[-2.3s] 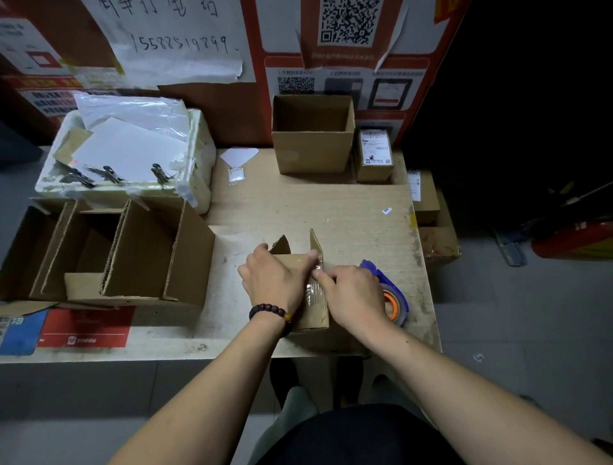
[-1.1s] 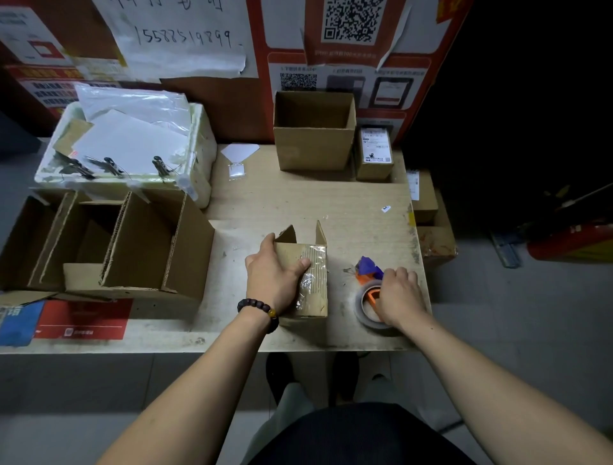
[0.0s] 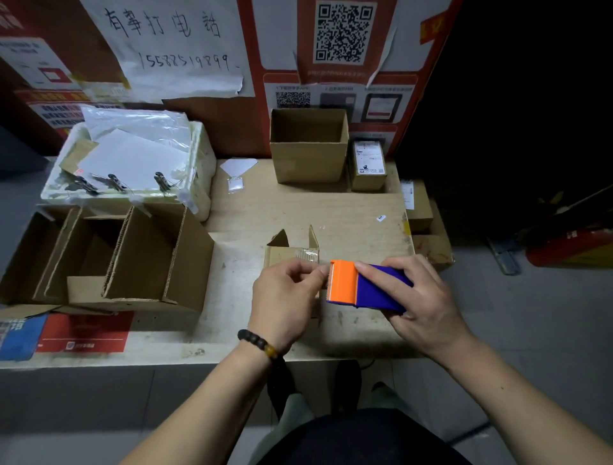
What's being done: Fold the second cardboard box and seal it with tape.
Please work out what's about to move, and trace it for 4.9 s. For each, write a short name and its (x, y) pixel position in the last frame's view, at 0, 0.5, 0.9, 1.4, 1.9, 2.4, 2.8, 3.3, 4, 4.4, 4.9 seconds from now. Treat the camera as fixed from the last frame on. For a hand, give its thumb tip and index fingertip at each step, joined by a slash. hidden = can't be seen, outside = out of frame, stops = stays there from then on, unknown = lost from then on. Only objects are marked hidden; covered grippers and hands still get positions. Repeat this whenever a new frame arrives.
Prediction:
blue and orange tape dispenser: (369, 288) (372, 287) (366, 315) (370, 313) (370, 313) (370, 313) (370, 313) (370, 313) (370, 313) (370, 313) (359, 310)
left hand: (325, 266)/(325, 275) (323, 278)/(323, 282) (332, 262)/(327, 268) (302, 262)/(300, 271) (303, 270)/(291, 285) (301, 272)/(268, 264) (301, 269)/(270, 252) (301, 270)/(273, 255) (309, 270)/(276, 253) (290, 269)/(276, 253) (293, 265)/(273, 248)
right hand: (378, 296)/(367, 254) (391, 285)/(371, 257) (368, 315)/(365, 293) (329, 275)/(337, 279) (335, 278)/(335, 285) (331, 275)/(331, 284) (320, 269)/(329, 285) (316, 274)/(316, 279) (323, 271)/(322, 296) (315, 265)/(323, 283) (361, 290)/(359, 284)

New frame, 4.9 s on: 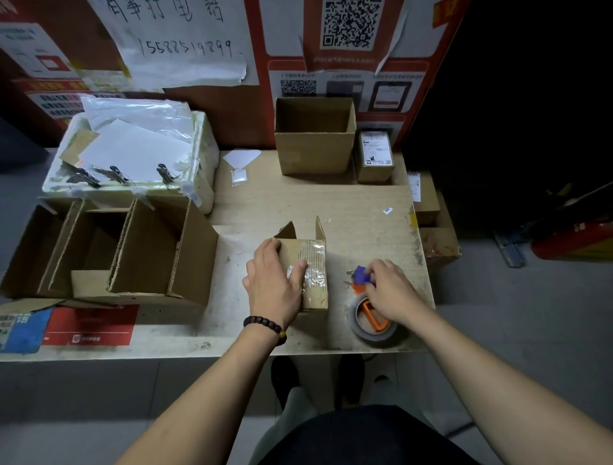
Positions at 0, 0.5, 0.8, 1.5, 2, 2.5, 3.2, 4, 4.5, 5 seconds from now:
blue and orange tape dispenser: (371, 307) (373, 294) (382, 276) (401, 276) (371, 303) (359, 302) stops
left hand: (300, 259)/(279, 242) (306, 253)/(279, 236) (334, 240)/(337, 256) (303, 242)/(300, 257) (335, 251)/(331, 265) (322, 262)/(318, 271) (311, 274)/(299, 284) (299, 271)/(280, 270) (302, 266)/(277, 282) (312, 266)/(278, 278)
right hand: (368, 284)/(366, 279) (373, 294)/(382, 270) (382, 294)/(376, 241) (409, 283)/(401, 238) (371, 297)/(368, 269) (320, 268)/(317, 267) (333, 281)/(339, 277) (330, 282)/(328, 282) (318, 266)/(331, 292) (318, 286)/(332, 296)

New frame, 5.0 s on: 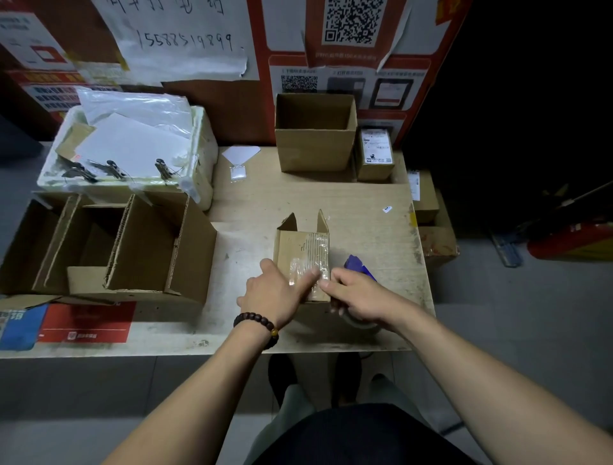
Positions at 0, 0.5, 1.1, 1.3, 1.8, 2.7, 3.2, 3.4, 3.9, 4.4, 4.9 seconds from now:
small cardboard box with printed text: (302, 263) (311, 250) (296, 231) (287, 232) (287, 261) (287, 261) (284, 263) (287, 263) (282, 262) (287, 261) (288, 259)
left hand: (312, 264)/(278, 276) (287, 252)/(289, 254) (292, 260)/(242, 228) (311, 275)/(244, 233) (289, 275)/(260, 261) (291, 276)/(262, 262) (315, 259)/(305, 266) (317, 261)/(308, 269) (267, 260)/(257, 270) (271, 259)/(266, 272) (272, 257)/(266, 268)
right hand: (318, 283)/(333, 294) (326, 260)/(331, 267) (362, 257)/(353, 258) (314, 248)/(315, 246) (308, 274)/(312, 262) (363, 293)/(369, 249) (367, 295)/(370, 268) (369, 296)/(371, 271) (313, 263)/(321, 285) (307, 249)/(324, 267) (309, 230)/(316, 248)

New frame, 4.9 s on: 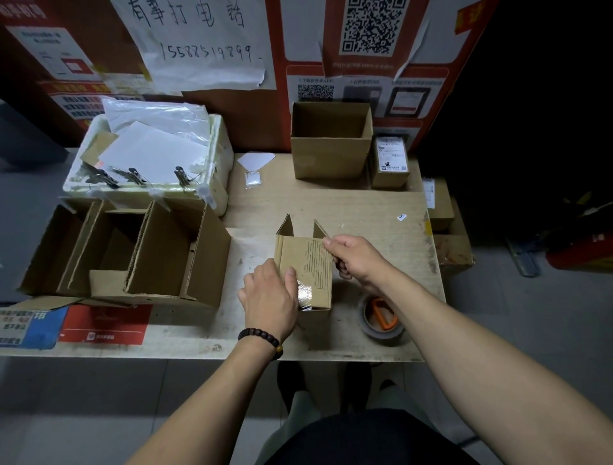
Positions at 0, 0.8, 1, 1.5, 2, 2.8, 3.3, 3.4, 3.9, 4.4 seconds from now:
blue and orange tape dispenser: (381, 311) (381, 311) (381, 311) (381, 312) (401, 296) (409, 279) (380, 313) stops
left hand: (287, 266)/(281, 277) (287, 268)/(283, 278) (289, 269)/(284, 277) (289, 267)/(284, 279) (354, 255)/(352, 279) (311, 248)/(313, 259) (343, 252)/(343, 265) (341, 255)/(340, 268) (326, 240)/(324, 249) (324, 237)/(316, 253)
right hand: (324, 239)/(330, 258) (321, 275)/(323, 295) (322, 285)/(321, 300) (389, 310)/(398, 298) (403, 311)/(390, 257) (421, 290)/(407, 244) (382, 308)/(375, 278) (379, 311)/(375, 282) (340, 260)/(346, 260) (348, 242)/(349, 252)

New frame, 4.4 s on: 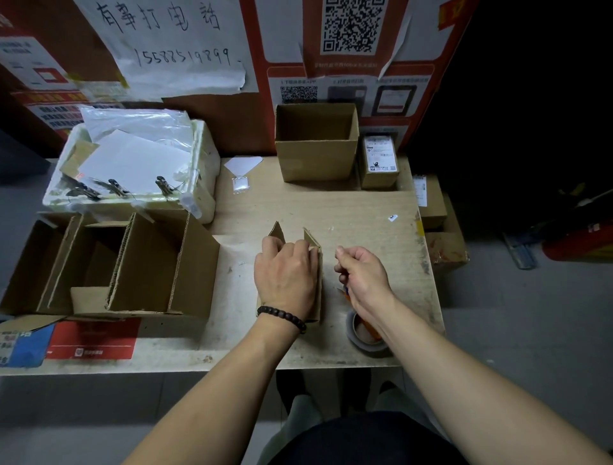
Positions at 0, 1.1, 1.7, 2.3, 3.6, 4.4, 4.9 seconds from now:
blue and orange tape dispenser: (367, 324) (367, 324) (367, 324) (368, 318) (378, 297) (371, 328) (371, 328)
left hand: (310, 245)/(302, 262) (293, 241)/(272, 254) (308, 254)/(275, 253) (307, 257)/(275, 257) (352, 265)/(343, 275) (310, 259)/(309, 273) (313, 269)/(297, 276)
right hand: (337, 248)/(337, 258) (328, 246)/(332, 262) (315, 247)/(331, 272) (373, 319)/(378, 303) (388, 299)/(374, 264) (324, 288)/(331, 284) (333, 273)/(338, 280)

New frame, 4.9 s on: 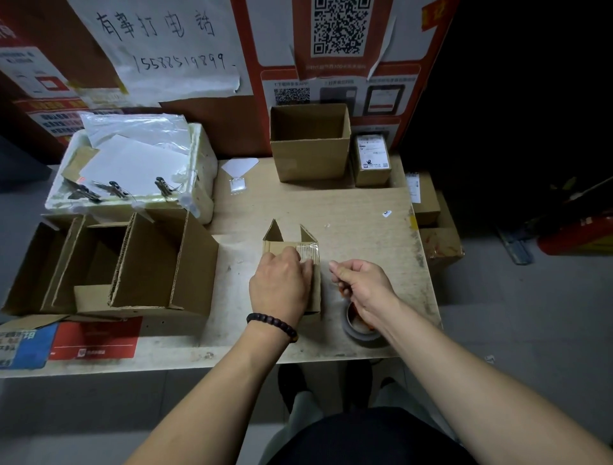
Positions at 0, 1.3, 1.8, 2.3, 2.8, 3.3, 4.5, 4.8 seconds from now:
blue and orange tape dispenser: (362, 315) (362, 315) (362, 315) (359, 309) (373, 300) (371, 278) (384, 280) (364, 279)
left hand: (309, 260)/(294, 268) (294, 255)/(268, 268) (288, 255)/(268, 267) (296, 267)/(272, 270) (303, 265)/(273, 262) (326, 253)/(331, 268) (286, 238)/(284, 252) (323, 243)/(311, 251)
right hand: (329, 265)/(334, 272) (323, 276)/(325, 285) (310, 274)/(321, 292) (354, 286)/(354, 283) (378, 301)/(383, 276) (387, 296)/(371, 244) (402, 291)/(384, 247) (371, 283)/(356, 253)

